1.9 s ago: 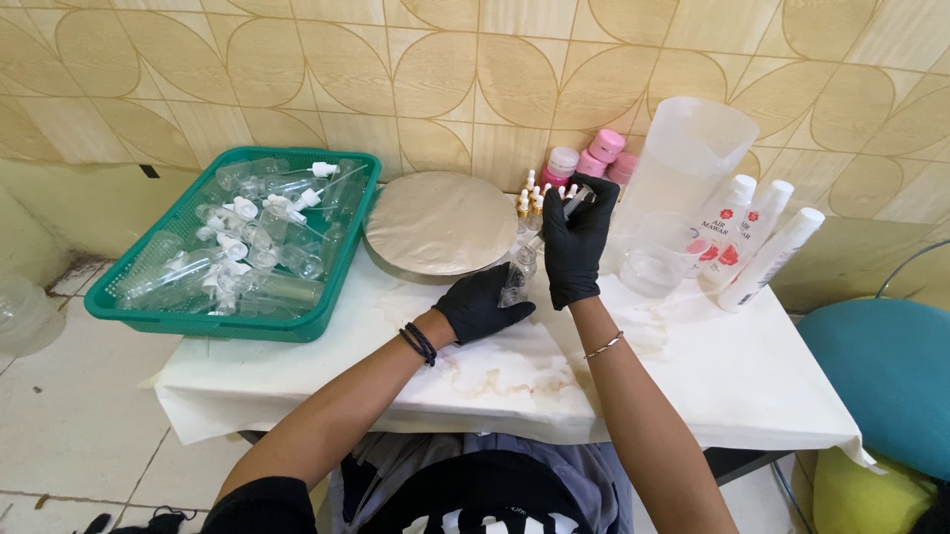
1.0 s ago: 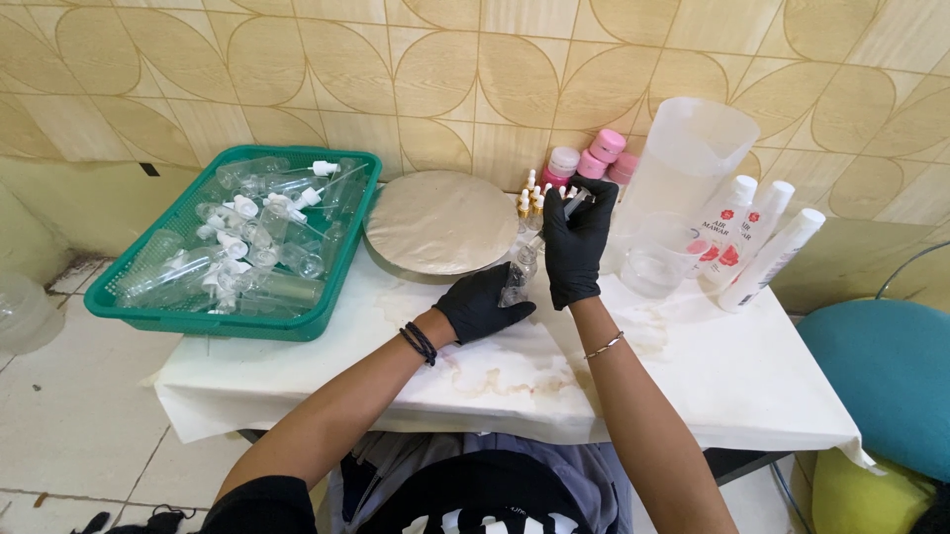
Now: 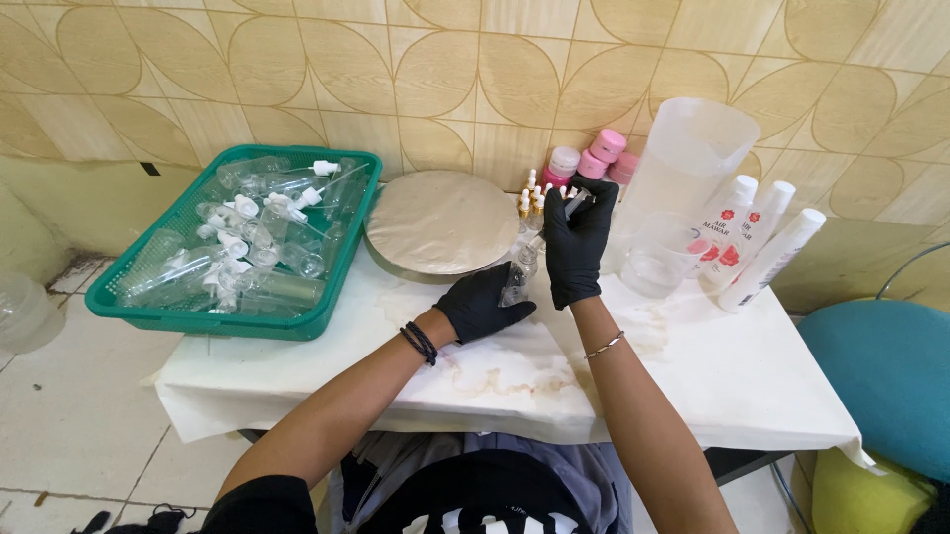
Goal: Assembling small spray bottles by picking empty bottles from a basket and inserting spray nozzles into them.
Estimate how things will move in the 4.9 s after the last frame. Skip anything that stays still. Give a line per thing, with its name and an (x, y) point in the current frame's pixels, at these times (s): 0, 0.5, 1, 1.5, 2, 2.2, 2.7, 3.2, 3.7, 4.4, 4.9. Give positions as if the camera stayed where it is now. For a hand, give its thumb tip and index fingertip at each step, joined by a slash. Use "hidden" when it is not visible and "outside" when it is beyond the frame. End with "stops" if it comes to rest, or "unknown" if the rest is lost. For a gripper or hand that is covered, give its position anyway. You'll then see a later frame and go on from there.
clear plastic syringe: (572, 208) (572, 206) (570, 207) (572, 206) (571, 207) (570, 208) (572, 207) (756, 70) (696, 116) (708, 108) (697, 105)
small clear plastic bottle: (520, 277) (519, 277) (519, 277) (520, 278) (519, 279) (519, 277) (518, 275) (522, 276) (526, 272) (527, 272) (530, 259)
left hand: (540, 305)/(522, 271) (538, 307)/(520, 272) (538, 306)/(522, 269) (535, 307)/(521, 273) (537, 307)/(519, 272) (537, 306)/(521, 270) (535, 305)/(519, 277) (532, 304)/(519, 287) (541, 302)/(523, 262) (546, 300)/(523, 257) (547, 280)/(520, 229)
right hand: (555, 190)/(582, 182) (555, 188)/(582, 182) (555, 190)/(580, 184) (554, 189)/(578, 184) (554, 187)/(579, 183) (551, 187)/(573, 184) (559, 189)/(584, 182) (765, 55)/(772, 47) (686, 108)/(701, 106) (715, 74)/(713, 89) (762, 71)/(740, 70)

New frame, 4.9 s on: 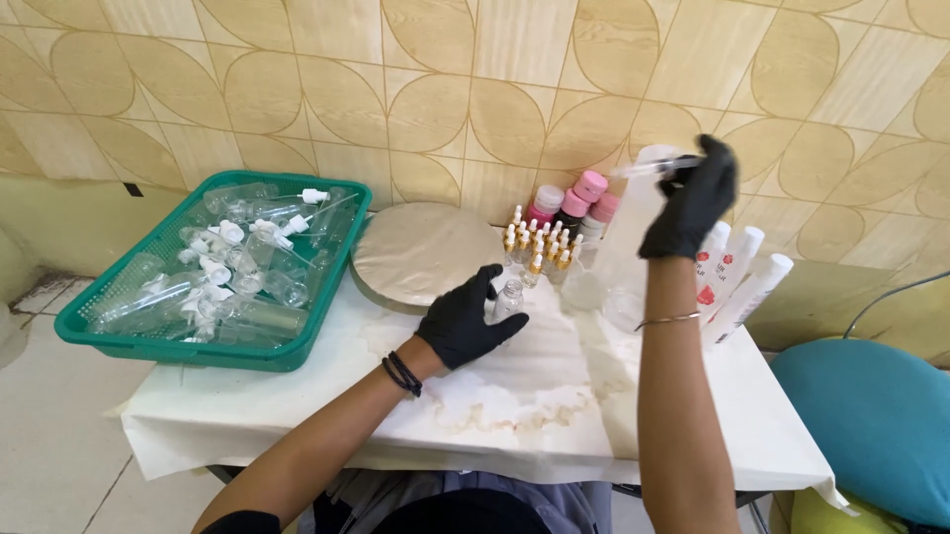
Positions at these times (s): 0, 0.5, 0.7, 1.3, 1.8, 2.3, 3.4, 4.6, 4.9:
clear plastic syringe: (662, 166) (552, 248) (537, 256) (546, 236) stops
left hand: (524, 322)/(499, 271) (537, 310)/(526, 286) (538, 312)/(525, 288) (538, 313)/(523, 282) (536, 316)/(521, 297) stops
right hand: (717, 141)/(699, 138) (577, 193)/(559, 190) (567, 199)/(552, 194) (515, 221)/(561, 188) (523, 226)/(558, 198) stops

